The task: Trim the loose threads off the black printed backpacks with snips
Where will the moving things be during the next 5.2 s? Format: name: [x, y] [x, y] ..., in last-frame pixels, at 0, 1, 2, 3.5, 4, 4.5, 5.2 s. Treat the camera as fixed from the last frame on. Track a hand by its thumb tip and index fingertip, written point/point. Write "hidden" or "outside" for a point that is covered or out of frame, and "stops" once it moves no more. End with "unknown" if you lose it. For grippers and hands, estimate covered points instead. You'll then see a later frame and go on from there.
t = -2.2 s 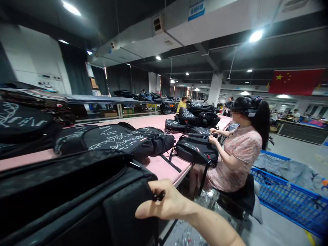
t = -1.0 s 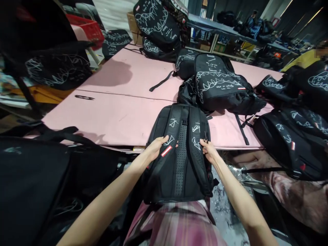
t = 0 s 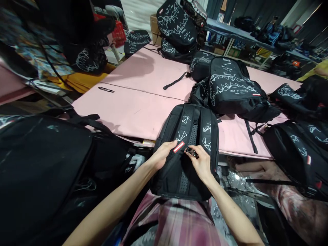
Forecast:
black printed backpack: [187, 152] [188, 152] [188, 152] [194, 133] [190, 140] [192, 145] [193, 148]
black thread snips: [192, 152] [197, 153] [248, 170] hidden [232, 133] [229, 132] [228, 136]
left hand: [180, 141]/[184, 146] [190, 143]/[190, 145] [160, 139]/[165, 138] [221, 103]/[212, 106] [218, 101]/[214, 104] [194, 138]/[196, 133] [221, 153]/[221, 158]
right hand: [190, 153]/[188, 147] [200, 160]/[200, 157] [239, 170]/[237, 170] unknown

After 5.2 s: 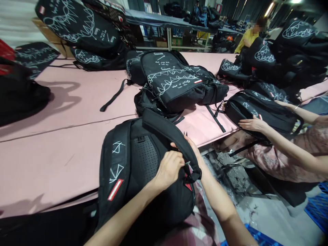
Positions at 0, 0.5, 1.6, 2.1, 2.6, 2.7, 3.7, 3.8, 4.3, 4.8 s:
black printed backpack: [146, 174] [145, 175] [145, 174] [142, 163] [130, 166] [127, 168] [118, 200] [101, 218] [131, 197] [133, 194]
black thread snips: [186, 135] hidden [189, 138] [187, 126] [110, 110] [110, 106] [136, 122] [143, 134] [200, 180] [102, 220]
left hand: [180, 161]/[182, 166] [189, 162]/[193, 163] [75, 157]/[76, 147] [85, 127]/[92, 130] [60, 130]/[67, 132] [56, 134]/[65, 136] [27, 213]/[44, 215] [31, 211]/[41, 216] [50, 200]/[57, 196] [78, 207]/[69, 204]

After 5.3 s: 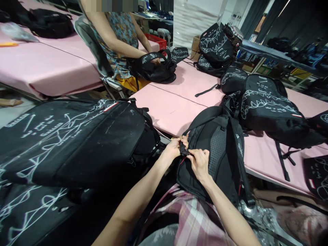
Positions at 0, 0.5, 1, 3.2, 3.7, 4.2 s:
black printed backpack: [213, 156] [213, 156] [217, 154] [217, 161] [221, 156] [221, 157]
black thread snips: [189, 154] [189, 153] [206, 160] [281, 192] [281, 196] hidden
left hand: [186, 139]/[185, 135] [186, 139]/[184, 136] [191, 136]/[193, 138] unknown
right hand: [188, 155]/[188, 153] [190, 155]/[189, 153] [197, 158]/[196, 162] [273, 185]/[269, 182] [275, 190]/[270, 193] unknown

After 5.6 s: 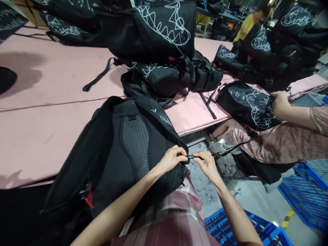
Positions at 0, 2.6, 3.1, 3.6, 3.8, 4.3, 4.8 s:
black printed backpack: [133, 156] [146, 148] [143, 152] [143, 157] [147, 153] [150, 157] [148, 160]
black thread snips: [194, 157] [189, 152] [198, 166] [199, 172] [199, 175] [194, 192] [173, 199]
right hand: [194, 158]/[193, 157] [182, 152]/[189, 154] [189, 164]/[191, 164] unknown

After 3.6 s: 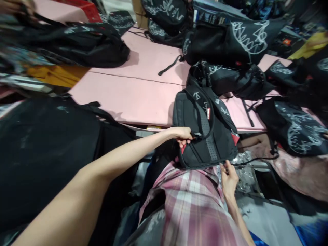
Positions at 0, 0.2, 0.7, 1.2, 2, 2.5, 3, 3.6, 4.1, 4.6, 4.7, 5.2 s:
black printed backpack: [204, 128] [202, 128] [203, 132] [206, 132] [206, 129] [203, 126] [202, 126] [201, 125] [201, 124] [197, 129] [198, 127] [197, 126]
black thread snips: [237, 160] [237, 162] [233, 172] [218, 168] [231, 158] [223, 139] [195, 123] [187, 123] [196, 119] [200, 98] [201, 94] [204, 113]
left hand: [193, 142]/[189, 142] [190, 141]/[187, 142] [173, 147]/[175, 142] [177, 153]/[179, 158] [200, 147]/[197, 142] [179, 128]/[181, 122] [182, 122]/[182, 124] [180, 122]/[181, 125] [172, 116]/[169, 123] [190, 90]/[190, 93] [192, 93]/[191, 96] [195, 100]/[190, 100]

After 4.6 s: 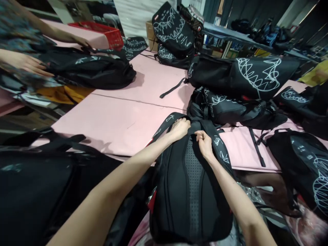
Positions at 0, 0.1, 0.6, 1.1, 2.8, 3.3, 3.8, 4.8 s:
black printed backpack: [192, 179] [193, 176] [191, 176] [194, 181] [192, 173] [193, 173] [193, 174] [195, 171]
black thread snips: [200, 136] [202, 131] [202, 160] [209, 180] [200, 149] hidden hidden hidden
left hand: [189, 126]/[189, 128] [191, 129]/[190, 131] [194, 135]/[188, 135] [189, 155]/[188, 156] [188, 151]/[187, 155] [189, 150]/[191, 146] [189, 150]/[188, 155] [192, 166]/[197, 162]

